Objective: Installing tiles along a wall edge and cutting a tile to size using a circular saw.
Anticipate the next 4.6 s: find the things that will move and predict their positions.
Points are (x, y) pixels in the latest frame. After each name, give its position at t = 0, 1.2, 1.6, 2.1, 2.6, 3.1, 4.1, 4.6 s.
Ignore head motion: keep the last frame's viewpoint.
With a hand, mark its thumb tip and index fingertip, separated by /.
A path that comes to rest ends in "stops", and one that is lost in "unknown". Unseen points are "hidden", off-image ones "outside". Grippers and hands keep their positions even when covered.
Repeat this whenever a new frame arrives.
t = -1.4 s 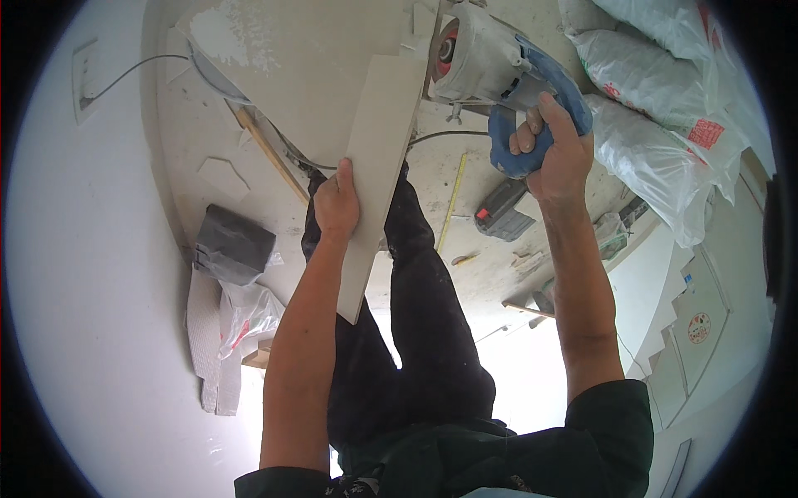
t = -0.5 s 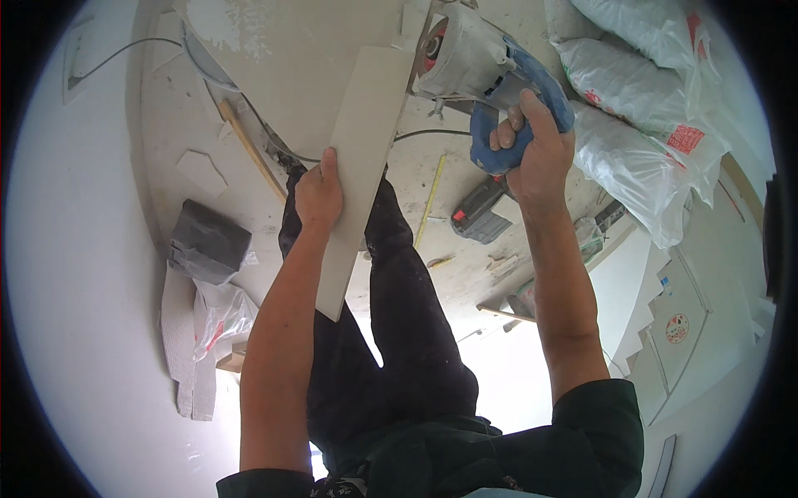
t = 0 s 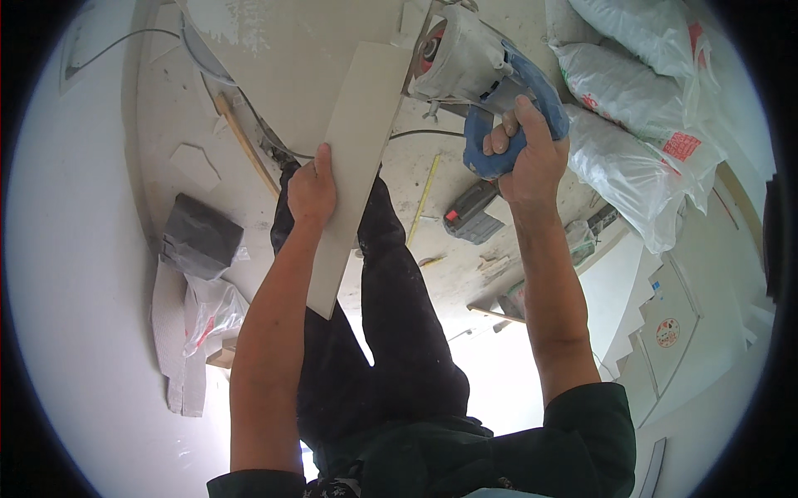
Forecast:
long beige tile strip: (352, 164) (356, 164) (357, 163) (357, 161) (359, 159) (357, 157) (362, 152) (360, 149)
blue and grey circular saw: (481, 78) (476, 77) (473, 81) (469, 89) (467, 98) (463, 107) (462, 122) (457, 122)
right hand: (522, 102)/(515, 94) (516, 100)/(510, 86) (515, 107)/(509, 94) (513, 119)/(506, 102) (509, 131)/(503, 112) (505, 140)/(500, 120) (506, 148)/(503, 153) (501, 152)/(498, 142)

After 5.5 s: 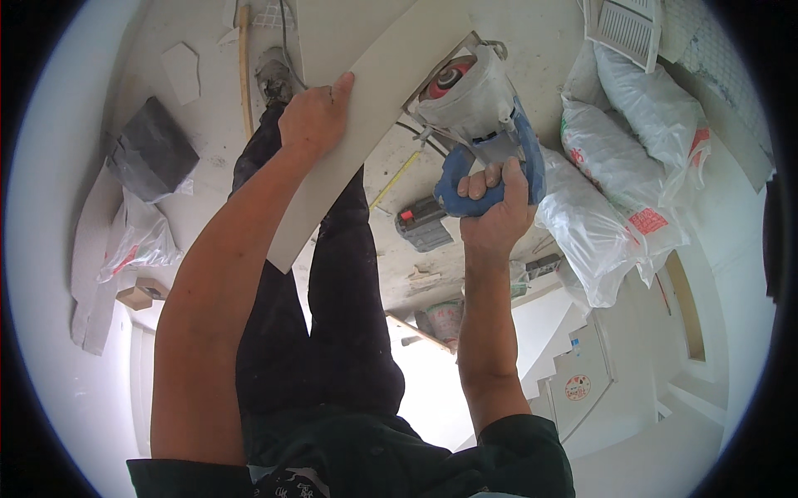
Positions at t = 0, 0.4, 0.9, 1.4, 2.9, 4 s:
blue and grey circular saw: (481, 117) (470, 126) (470, 128) (462, 136) (445, 159) (427, 178)
left hand: (350, 76)/(332, 104) (351, 73)/(333, 101) (351, 75)/(333, 101) (354, 74)/(336, 100) (359, 66)/(339, 93) (363, 65)/(341, 89)
right hand: (514, 161)/(507, 162) (500, 171)/(498, 161) (502, 173)/(496, 176) (495, 184)/(488, 186) (477, 206)/(468, 215) (450, 228)/(449, 226)

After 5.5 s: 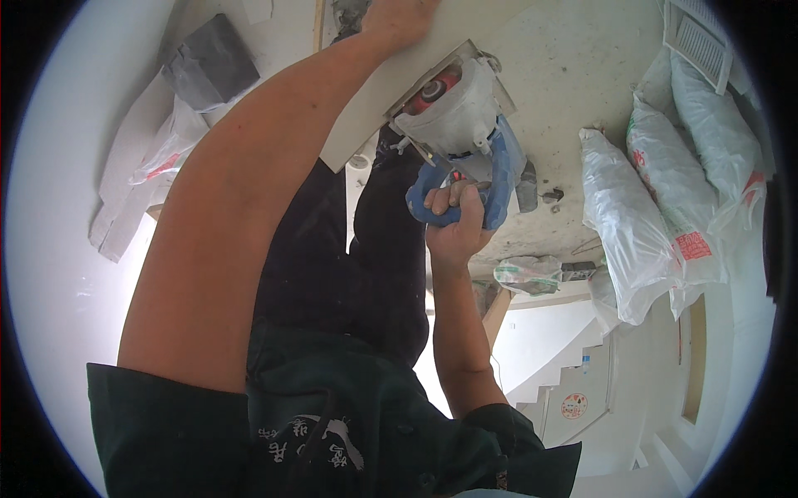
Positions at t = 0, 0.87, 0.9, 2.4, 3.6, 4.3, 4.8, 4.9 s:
long beige tile strip: (430, 35) (430, 24) (429, 25) outside (440, 5) (444, 11) (449, 2) (457, 10)
blue and grey circular saw: (459, 131) (440, 130) (439, 129) (512, 70) (504, 76) (502, 83) (497, 82) (496, 94)
left hand: outside/(410, 24) (384, 26)/(375, 40) (382, 22)/(372, 37) outside outside outside outside outside
right hand: (470, 188)/(466, 189) (437, 186)/(454, 167) (440, 185)/(453, 168) (531, 128)/(532, 107) (521, 144)/(533, 103) (519, 151)/(528, 118) (520, 153)/(525, 124) (517, 155)/(524, 124)

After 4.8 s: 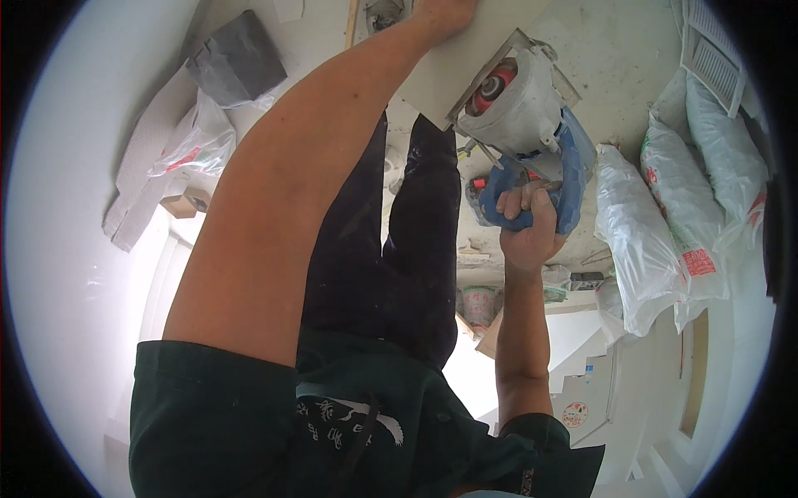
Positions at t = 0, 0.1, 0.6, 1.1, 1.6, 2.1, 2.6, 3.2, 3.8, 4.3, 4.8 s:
long beige tile strip: (480, 31) (487, 39) (495, 31) (489, 30) (491, 46) outside outside (277, 22) (233, 75) (221, 77) (401, 101)
blue and grey circular saw: (524, 123) (521, 135) (523, 128) (511, 130) (498, 183) (515, 199) (559, 174) outside outside outside outside
left hand: outside/(466, 2) outside/(467, 7) outside/(474, 9) outside/(464, 6) outside/(461, 7) outside/(444, 6) outside/(427, 7) (261, 31)/(274, 58) (213, 84)/(236, 98) (199, 97)/(221, 109) (253, 139)/(219, 149)
right hand: (540, 196)/(547, 166) (537, 197)/(546, 166) (534, 197)/(538, 184) (526, 201)/(528, 191) (506, 239)/(525, 204) (503, 253)/(510, 243) (552, 206)/(552, 204) (566, 35)/(554, 39) outside outside (428, 249)/(444, 187)

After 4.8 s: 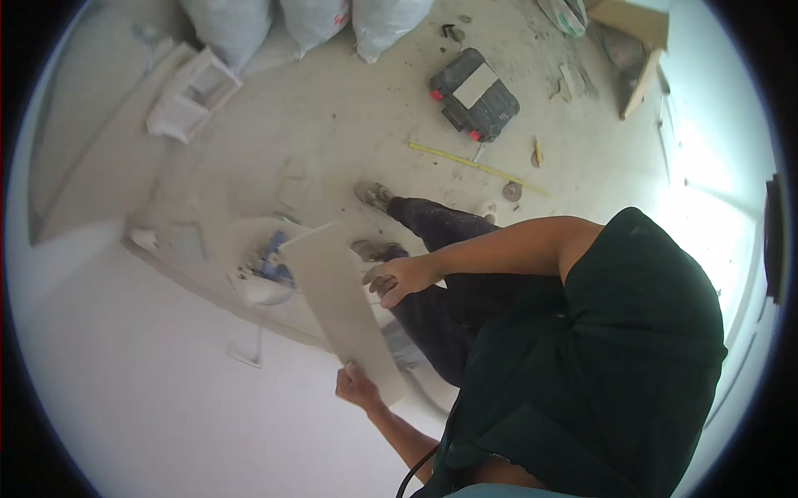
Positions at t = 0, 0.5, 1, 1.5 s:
long beige tile strip: (343, 311) (427, 80) (569, 75) outside
left hand: (348, 363)/(357, 372) (406, 182)/(398, 175) (594, 123)/(594, 90) outside
right hand: (385, 302)/(368, 288) (476, 188)/(457, 167) (555, 86)/(554, 81) outside

